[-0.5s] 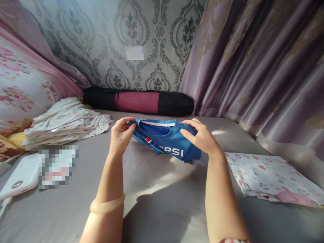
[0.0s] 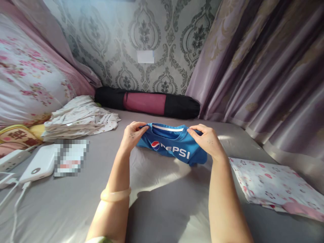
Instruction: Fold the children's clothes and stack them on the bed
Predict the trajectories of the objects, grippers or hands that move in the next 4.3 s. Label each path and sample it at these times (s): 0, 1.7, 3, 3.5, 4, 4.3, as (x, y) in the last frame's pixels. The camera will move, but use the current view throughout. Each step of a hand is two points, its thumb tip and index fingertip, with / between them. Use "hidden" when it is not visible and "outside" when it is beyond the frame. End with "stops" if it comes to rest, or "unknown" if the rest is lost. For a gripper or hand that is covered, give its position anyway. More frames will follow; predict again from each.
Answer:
blue Pepsi T-shirt: (171, 144) (183, 108) (174, 119) (163, 174) (164, 170) (164, 166)
right hand: (189, 129)/(188, 130) (223, 63)/(218, 66) outside/(298, 14) (193, 126)/(190, 127) (183, 131)/(182, 133) (182, 129)/(181, 130)

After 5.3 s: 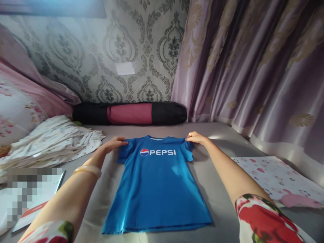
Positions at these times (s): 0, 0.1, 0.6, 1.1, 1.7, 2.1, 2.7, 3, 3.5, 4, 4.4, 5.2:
blue Pepsi T-shirt: (158, 180) (157, 180) (157, 181) (158, 181) (157, 178) (155, 172) (157, 177) (157, 177) (158, 177) (156, 180) stops
left hand: (130, 143)/(127, 144) (129, 142)/(126, 143) (126, 141)/(123, 142) (145, 137)/(144, 138) (132, 147)/(130, 144) (121, 179)/(114, 182) (120, 211)/(108, 219) (116, 233)/(117, 202) (111, 227)/(114, 207) (107, 234)/(107, 222) (124, 201)/(121, 203) (151, 145)/(148, 139)
right hand: (185, 141)/(187, 141) (185, 139)/(186, 139) (195, 144)/(193, 141) (169, 139)/(169, 137) (185, 143)/(184, 140) (190, 146)/(193, 145) (199, 202)/(204, 204) (205, 218)/(196, 202) (205, 213)/(198, 205) (212, 221)/(198, 210) (192, 203)/(189, 207) (164, 142)/(166, 137)

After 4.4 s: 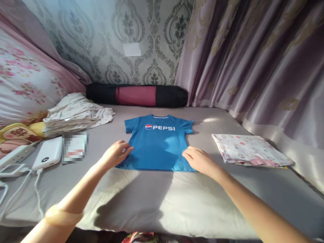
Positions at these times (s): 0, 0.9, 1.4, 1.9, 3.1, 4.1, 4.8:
left hand: (136, 150)/(133, 154) (155, 121)/(152, 117) (157, 121)/(154, 118) (195, 128)/(189, 125) (169, 125)/(169, 120) (166, 129)/(171, 131) (124, 139)/(122, 144)
right hand: (183, 155)/(181, 159) (166, 120)/(168, 117) (193, 126)/(193, 127) (188, 156)/(189, 157) (181, 135)/(177, 136) (171, 118)/(171, 115) (165, 120)/(166, 116)

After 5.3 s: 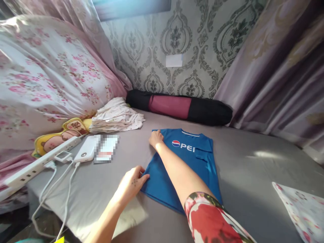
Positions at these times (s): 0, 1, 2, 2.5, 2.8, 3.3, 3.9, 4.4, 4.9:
blue Pepsi T-shirt: (182, 165) (190, 174) (186, 174) (189, 173) stops
left hand: (147, 174)/(145, 175) (164, 190)/(164, 187) (170, 145)/(175, 143) (172, 136)/(177, 133) (170, 135)/(176, 130) (162, 150)/(163, 145) (173, 190)/(177, 173) stops
right hand: (151, 139)/(151, 135) (188, 138)/(188, 138) unknown

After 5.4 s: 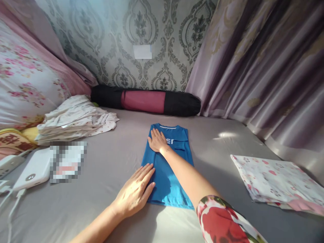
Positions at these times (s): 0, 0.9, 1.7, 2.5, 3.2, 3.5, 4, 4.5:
blue Pepsi T-shirt: (169, 163) (169, 163) (169, 163) (169, 163) (168, 164) (168, 157) stops
left hand: (152, 186)/(156, 170) (155, 188)/(158, 168) (155, 188)/(155, 169) (147, 209)/(152, 186) (138, 190)/(145, 186) (144, 173)/(139, 177) (147, 173)/(147, 161) (159, 190)/(164, 172)
right hand: (149, 137)/(152, 131) (171, 132)/(174, 127) (180, 171)/(184, 157) (185, 210)/(181, 187) (198, 199)/(189, 194) (194, 180)/(192, 176) (192, 176)/(190, 168) (167, 192)/(163, 174)

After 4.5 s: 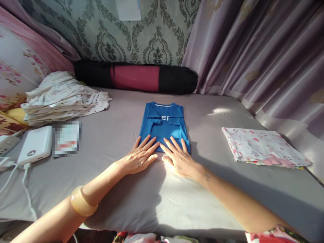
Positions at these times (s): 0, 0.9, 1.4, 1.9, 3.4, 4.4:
left hand: (156, 157)/(160, 143) (151, 151)/(156, 139) (157, 154)/(161, 142) (156, 153)/(160, 140) (152, 153)/(154, 140) (152, 146)/(155, 145)
right hand: (164, 158)/(160, 145) (171, 154)/(168, 142) (166, 157)/(162, 145) (169, 154)/(166, 141) (177, 153)/(175, 139) (178, 152)/(173, 143)

